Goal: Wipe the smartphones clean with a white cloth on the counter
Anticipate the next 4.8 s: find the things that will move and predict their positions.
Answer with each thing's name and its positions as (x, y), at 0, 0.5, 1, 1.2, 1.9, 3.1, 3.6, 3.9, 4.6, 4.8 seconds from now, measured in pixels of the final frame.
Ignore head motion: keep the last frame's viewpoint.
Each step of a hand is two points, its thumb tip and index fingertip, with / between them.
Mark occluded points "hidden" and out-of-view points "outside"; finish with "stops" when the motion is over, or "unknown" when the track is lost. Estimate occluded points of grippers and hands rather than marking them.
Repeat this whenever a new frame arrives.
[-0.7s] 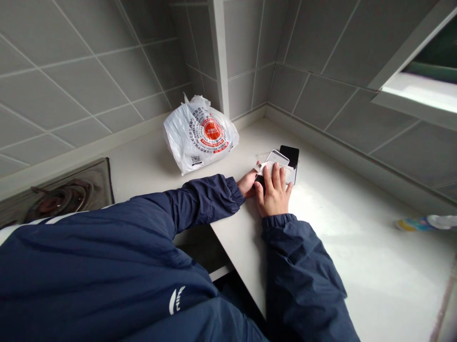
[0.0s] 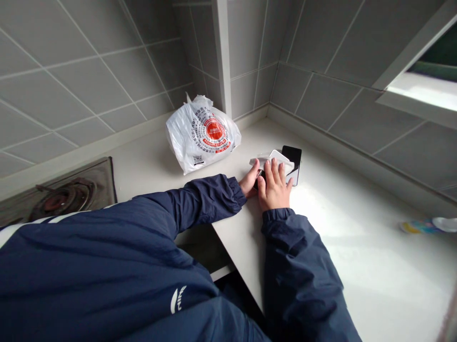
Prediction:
pink smartphone: (275, 169) (268, 167) (274, 170) (276, 175) (268, 169) (272, 183) (271, 172) (264, 170) (271, 171) (274, 177)
white cloth: (272, 165) (271, 178) (276, 175) (283, 171) (268, 177) (286, 163) (272, 175) (267, 180) (275, 178) (283, 172)
left hand: (257, 161)/(280, 161) (253, 160)/(280, 171) (258, 162)/(283, 168) (262, 165)/(282, 164) (251, 156)/(274, 169) (267, 171)/(284, 182) (254, 159)/(283, 168) (249, 156)/(280, 171) (259, 160)/(283, 169) (264, 166)/(283, 170)
right hand: (260, 178)/(266, 161) (252, 189)/(258, 172) (255, 187)/(262, 170) (263, 183)/(274, 165) (251, 188)/(254, 175) (267, 180)/(284, 160) (253, 187)/(261, 170) (250, 190)/(253, 176) (250, 191)/(264, 173) (258, 186)/(274, 168)

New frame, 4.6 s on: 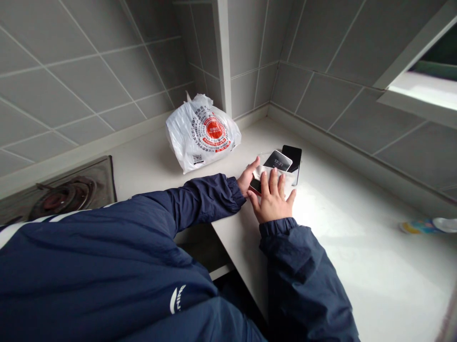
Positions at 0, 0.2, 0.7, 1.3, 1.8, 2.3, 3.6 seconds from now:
pink smartphone: (271, 171) (274, 177) (272, 183) (267, 173) (277, 175) (274, 182) (267, 172)
white cloth: (275, 178) (283, 171) (287, 169) (268, 182) (276, 177) (289, 169) (268, 187)
left hand: (259, 159)/(284, 169) (264, 165)/(283, 170) (266, 170)/(284, 179) (253, 156)/(282, 168) (257, 162)/(286, 176) (263, 163)/(286, 168) (254, 158)/(283, 168)
right hand: (250, 190)/(264, 172) (258, 186)/(275, 168) (262, 184)/(280, 165) (244, 197)/(250, 180) (248, 191)/(258, 172) (265, 184)/(281, 165) (246, 199)/(253, 180)

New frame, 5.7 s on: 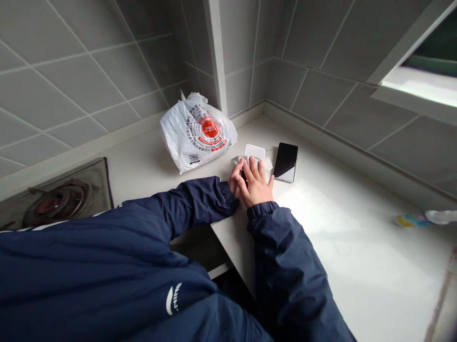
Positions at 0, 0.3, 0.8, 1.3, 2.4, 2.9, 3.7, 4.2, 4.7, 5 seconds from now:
pink smartphone: hidden (254, 167) (256, 169) (251, 166) (261, 168) (268, 167) (260, 168) (258, 172) stops
white cloth: (253, 166) (258, 156) (264, 157) (252, 177) (259, 177) (280, 169) (262, 196) (257, 206) (291, 181) (259, 187)
right hand: (238, 176)/(243, 160) (245, 168)/(252, 153) (248, 168)/(253, 153) (237, 191)/(237, 179) (252, 192)/(255, 175) (271, 185)/(275, 177) (266, 182)/(269, 189) (254, 194)/(257, 201) (295, 182)/(293, 180) (246, 194)/(249, 183)

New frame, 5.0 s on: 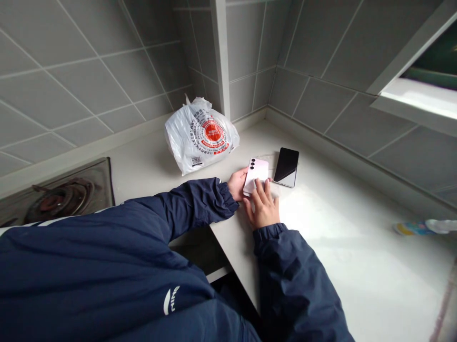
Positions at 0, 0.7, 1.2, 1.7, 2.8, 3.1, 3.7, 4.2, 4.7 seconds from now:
white cloth: (260, 191) (256, 187) (260, 183) (262, 182) (273, 171) (266, 171) (276, 171) (272, 172) (266, 174)
right hand: (247, 198)/(250, 187) (246, 204)/(245, 185) (243, 197)/(251, 180) (247, 193)/(255, 178) (253, 182)/(263, 165) (249, 184)/(251, 170) (257, 182)/(272, 165) (256, 182)/(263, 166) (255, 184)/(256, 171)

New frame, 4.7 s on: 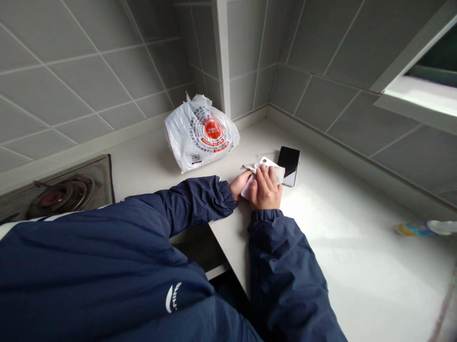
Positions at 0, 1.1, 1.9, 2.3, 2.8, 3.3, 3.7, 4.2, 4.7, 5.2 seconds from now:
left hand: (255, 172)/(267, 169) (253, 166)/(270, 166) (249, 164)/(271, 169) (249, 164)/(272, 171) (253, 166)/(273, 171) (249, 164)/(273, 170) (249, 163)/(272, 168) (254, 166)/(272, 169) stops
right hand: (254, 182)/(256, 169) (256, 181)/(268, 165) (248, 184)/(252, 171) (245, 185)/(246, 172) (258, 181)/(267, 165) (249, 184)/(251, 171) (249, 184)/(253, 171) (253, 182)/(262, 166) (251, 183)/(257, 169) (255, 182)/(265, 165)

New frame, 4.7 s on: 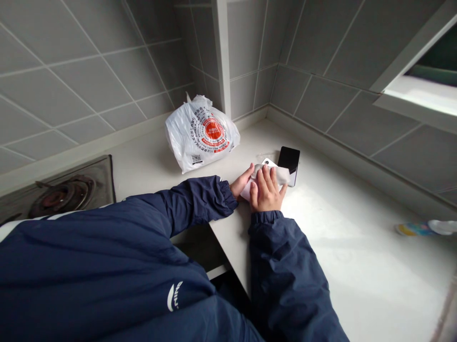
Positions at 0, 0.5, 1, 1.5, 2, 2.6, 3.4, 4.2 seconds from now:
white cloth: (271, 174) (273, 173) (268, 176) (273, 173) (270, 173) (272, 173) (260, 181) (268, 175)
right hand: (251, 183)/(257, 169) (255, 182)/(265, 165) (251, 184)/(254, 172) (255, 182)/(264, 167) (252, 184)/(259, 169) (252, 184)/(259, 167) (245, 186)/(246, 176) (251, 184)/(258, 169)

